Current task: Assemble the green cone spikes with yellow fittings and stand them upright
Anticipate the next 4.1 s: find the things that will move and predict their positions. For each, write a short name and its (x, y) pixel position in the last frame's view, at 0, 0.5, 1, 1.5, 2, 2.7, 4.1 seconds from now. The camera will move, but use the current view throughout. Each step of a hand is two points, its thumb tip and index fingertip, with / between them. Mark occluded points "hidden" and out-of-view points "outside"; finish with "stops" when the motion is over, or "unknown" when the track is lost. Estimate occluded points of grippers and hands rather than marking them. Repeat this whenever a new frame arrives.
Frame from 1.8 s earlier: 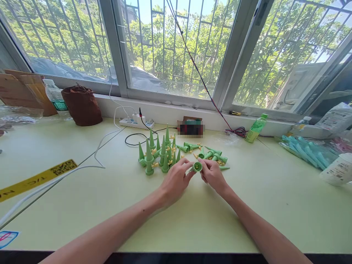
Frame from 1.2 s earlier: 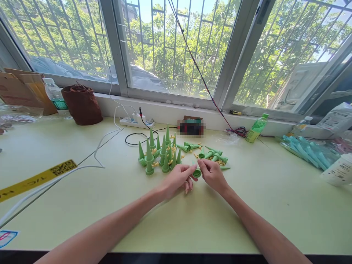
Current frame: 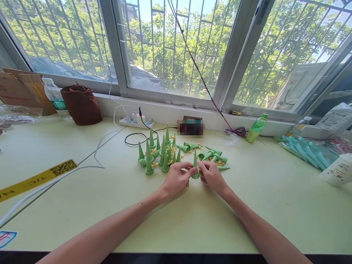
right hand: (197, 161)/(203, 173) (197, 163)/(206, 174) (198, 161)/(205, 173) (198, 162)/(206, 174) (194, 167)/(206, 175) (192, 171)/(204, 178) (206, 156)/(207, 160)

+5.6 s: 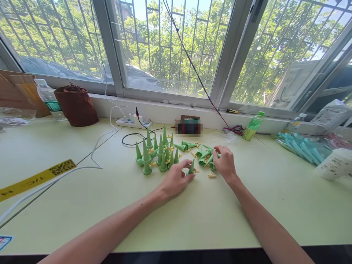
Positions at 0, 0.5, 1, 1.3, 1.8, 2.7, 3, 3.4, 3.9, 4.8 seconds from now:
yellow valve fitting: (196, 171) (194, 173) (192, 168) stops
small yellow cap fitting: hidden hidden hidden hidden hidden hidden hidden hidden (206, 156) (196, 159)
left hand: (196, 175)/(195, 167) (194, 172)/(194, 171) (190, 171)/(191, 169) (190, 172)/(191, 166) (191, 172)/(191, 164) (191, 171)/(191, 166) (190, 170)/(191, 165) (189, 170)/(190, 165) (189, 169)/(190, 167) (189, 162)/(189, 161)
right hand: (214, 151)/(212, 150) (219, 152)/(216, 150) (221, 153)/(217, 150) (214, 153)/(211, 151) (207, 160)/(205, 161) (206, 163)/(205, 163) (206, 163)/(205, 165) (206, 162)/(206, 164) (206, 155)/(208, 158) (196, 161)/(196, 163)

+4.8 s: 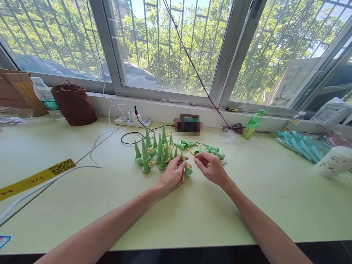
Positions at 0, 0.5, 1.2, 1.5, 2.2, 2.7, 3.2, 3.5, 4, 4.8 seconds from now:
green cone spike: (186, 166) (188, 165) (187, 164) (186, 164) (185, 160) stops
right hand: (196, 160)/(195, 161) (196, 159)/(197, 162) (195, 160)/(197, 164) (194, 162)/(194, 165) (192, 162)/(192, 164) (192, 164)/(191, 164) (192, 163)/(192, 168) (192, 164)/(192, 164) (192, 163)/(192, 166) (193, 163)/(193, 168)

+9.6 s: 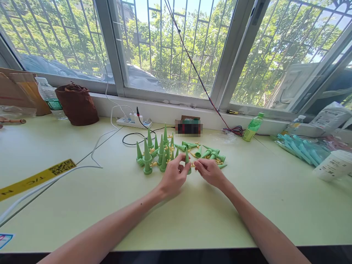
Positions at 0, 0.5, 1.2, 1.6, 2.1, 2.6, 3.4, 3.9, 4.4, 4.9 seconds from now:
right hand: (195, 162)/(198, 172) (193, 164)/(193, 169) stops

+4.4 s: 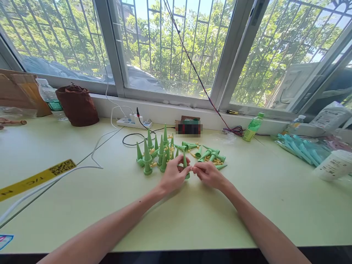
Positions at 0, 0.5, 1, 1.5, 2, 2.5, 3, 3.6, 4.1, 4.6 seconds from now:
green cone spike: (185, 166) (186, 164) (184, 163) (185, 163) (185, 163) (189, 168) (191, 168) (194, 167) (191, 161) (181, 154)
yellow valve fitting: (190, 168) (191, 167) (189, 167) (190, 167) (190, 167) (195, 174) hidden hidden hidden hidden
small yellow cap fitting: (193, 168) (193, 168) (192, 167) (193, 168) (193, 168) (196, 175) hidden hidden hidden hidden
left hand: (193, 166)/(190, 165) (193, 166)/(190, 166) (192, 165)/(189, 165) (192, 166)/(190, 165) (192, 166)/(190, 165) (194, 172)/(193, 165) (194, 172)/(192, 165) (202, 193)/(197, 200) (204, 198)/(198, 204) (203, 201)/(197, 205)
right hand: (192, 168)/(199, 177) (193, 167)/(198, 177) (192, 167)/(193, 174) (193, 167)/(197, 176) (193, 167)/(197, 176) (193, 165)/(193, 164) (192, 167)/(194, 168) (196, 161)/(198, 164) (191, 152)/(193, 156) (182, 145)/(183, 150)

